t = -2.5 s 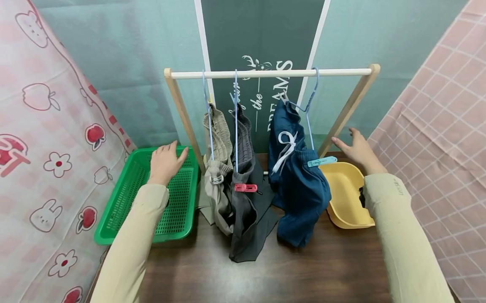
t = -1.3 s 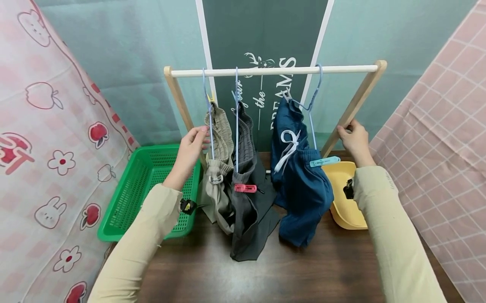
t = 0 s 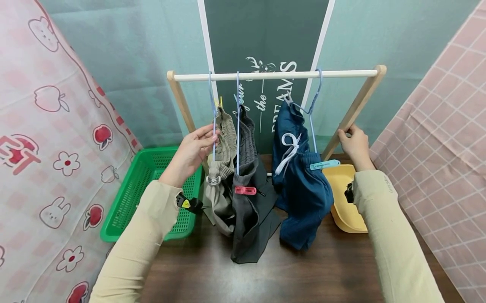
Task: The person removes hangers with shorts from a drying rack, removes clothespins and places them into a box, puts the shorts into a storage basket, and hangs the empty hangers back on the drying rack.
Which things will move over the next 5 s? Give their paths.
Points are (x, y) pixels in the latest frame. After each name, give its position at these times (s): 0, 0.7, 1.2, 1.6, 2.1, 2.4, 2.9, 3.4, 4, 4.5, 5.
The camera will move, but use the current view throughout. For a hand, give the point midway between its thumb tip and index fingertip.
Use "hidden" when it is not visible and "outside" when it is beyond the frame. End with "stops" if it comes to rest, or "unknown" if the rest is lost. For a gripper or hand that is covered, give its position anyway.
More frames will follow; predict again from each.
khaki shorts: (222, 170) (215, 170) (210, 170) (204, 177) (202, 181) (200, 181) (193, 177) (181, 175) (170, 179) (169, 183) (173, 198)
light blue wire hanger: (214, 116) (204, 110) (193, 108) (192, 118) (177, 129) (166, 137) (137, 146) (104, 158) (90, 167) (98, 163) (113, 168)
yellow clothespin: (220, 102) (214, 91) (207, 83) (221, 87) (215, 97) (215, 101) (197, 99) (157, 100) (130, 105) (137, 107) (139, 134)
white clothespin: (213, 179) (197, 182) (185, 186) hidden hidden hidden hidden hidden hidden hidden hidden
left hand: (217, 129) (207, 124) (197, 125) (188, 134) (172, 144) (163, 149) (133, 159) (103, 174) (92, 183) (100, 178) (113, 180)

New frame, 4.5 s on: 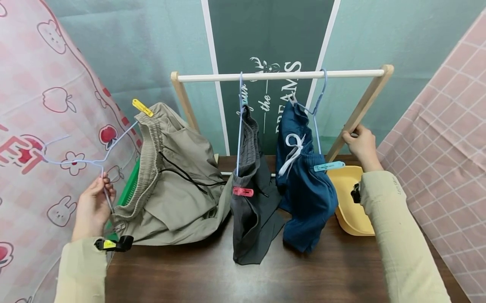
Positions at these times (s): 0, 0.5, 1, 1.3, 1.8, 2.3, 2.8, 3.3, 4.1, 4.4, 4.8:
khaki shorts: (173, 183) (177, 198) (169, 179) (159, 166) (131, 139) (116, 139) (149, 164) (152, 173) (168, 177) (172, 180) (173, 182)
light blue wire hanger: (103, 162) (118, 168) (93, 146) (77, 139) (24, 130) (15, 146) (75, 142) (85, 164) (102, 170) (113, 168) (116, 166)
yellow clothespin: (142, 108) (143, 134) (127, 94) (111, 76) (33, 35) (79, 58) (114, 76) (128, 107) (165, 132) (174, 133) (182, 137)
white clothespin: hidden hidden (110, 221) (104, 217) (94, 204) (83, 200) hidden hidden hidden hidden (80, 211)
left hand: (105, 177) (118, 180) (94, 161) (78, 154) (36, 144) (17, 144) (74, 154) (84, 172) (95, 177) (109, 174) (111, 166)

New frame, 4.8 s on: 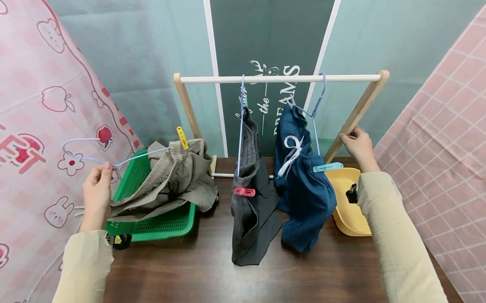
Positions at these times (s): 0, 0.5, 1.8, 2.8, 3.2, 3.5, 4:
khaki shorts: (173, 183) (174, 183) (174, 184) (161, 188) (166, 189) (169, 190) (172, 193)
light blue wire hanger: (116, 166) (121, 164) (127, 165) (130, 168) (126, 169) (127, 170) (131, 172)
yellow clothespin: (182, 138) (186, 134) (193, 144) (193, 150) (190, 156) (193, 163) (197, 175)
white clothespin: (80, 211) (82, 212) (84, 210) (87, 209) (85, 206) (85, 200) (88, 193)
left hand: (111, 166) (116, 163) (122, 162) (123, 165) (120, 165) (121, 165) (125, 167)
right hand: (351, 128) (367, 120) (269, 123) (173, 175) (196, 169) (204, 162) (195, 168)

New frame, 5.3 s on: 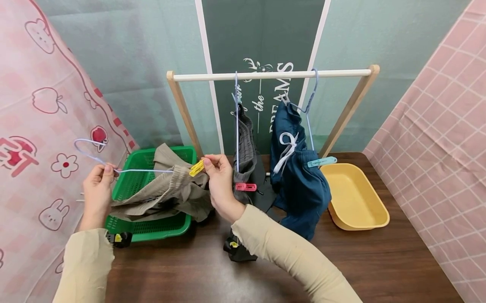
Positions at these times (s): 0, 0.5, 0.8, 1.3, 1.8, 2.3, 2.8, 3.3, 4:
khaki shorts: (169, 190) (167, 187) (158, 183) (154, 180) (156, 179) stops
light blue wire hanger: (120, 171) (98, 171) (86, 173) (92, 166) (102, 163) (106, 162) stops
yellow clothespin: (197, 167) (209, 160) (210, 160) (200, 158) (190, 154) (249, 116) (344, 102) (364, 141) (338, 198)
left hand: (112, 166) (88, 168) (74, 171) (81, 165) (94, 161) stops
right hand: (209, 158) (219, 151) (219, 150) (206, 152) (199, 148) (265, 110) (363, 97) (385, 139) (349, 198)

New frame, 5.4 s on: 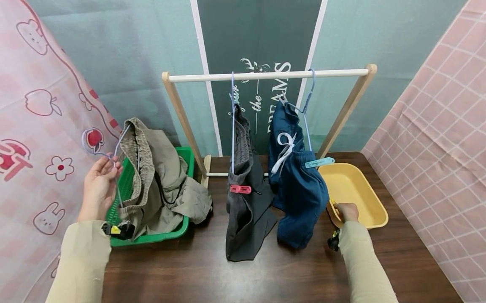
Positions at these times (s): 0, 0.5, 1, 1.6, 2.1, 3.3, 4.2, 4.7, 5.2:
khaki shorts: (158, 182) (159, 181) (158, 181) (161, 181) (162, 181) (163, 183) (168, 180) stops
light blue wire hanger: (114, 157) (116, 156) (113, 159) (115, 159) (114, 159) (125, 156) (127, 156) (129, 156) (131, 155)
white clothespin: hidden hidden hidden hidden hidden (148, 220) (161, 215) (167, 213) (172, 212)
left hand: (116, 160) (117, 157) (109, 157) (109, 159) (107, 159) (124, 154) (126, 156) (131, 155) (133, 155)
right hand: (344, 211) (342, 210) (345, 208) (348, 202) (358, 183) (345, 141) (248, 175) (196, 200) (173, 215)

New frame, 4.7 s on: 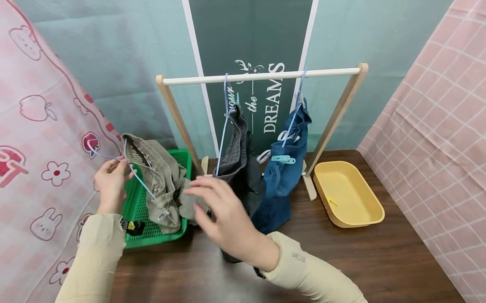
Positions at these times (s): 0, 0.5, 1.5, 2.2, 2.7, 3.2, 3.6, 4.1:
white clothespin: (164, 215) (169, 214) (178, 210) (178, 208) (180, 205) stops
right hand: (192, 201) (170, 216) (179, 212) (181, 208) stops

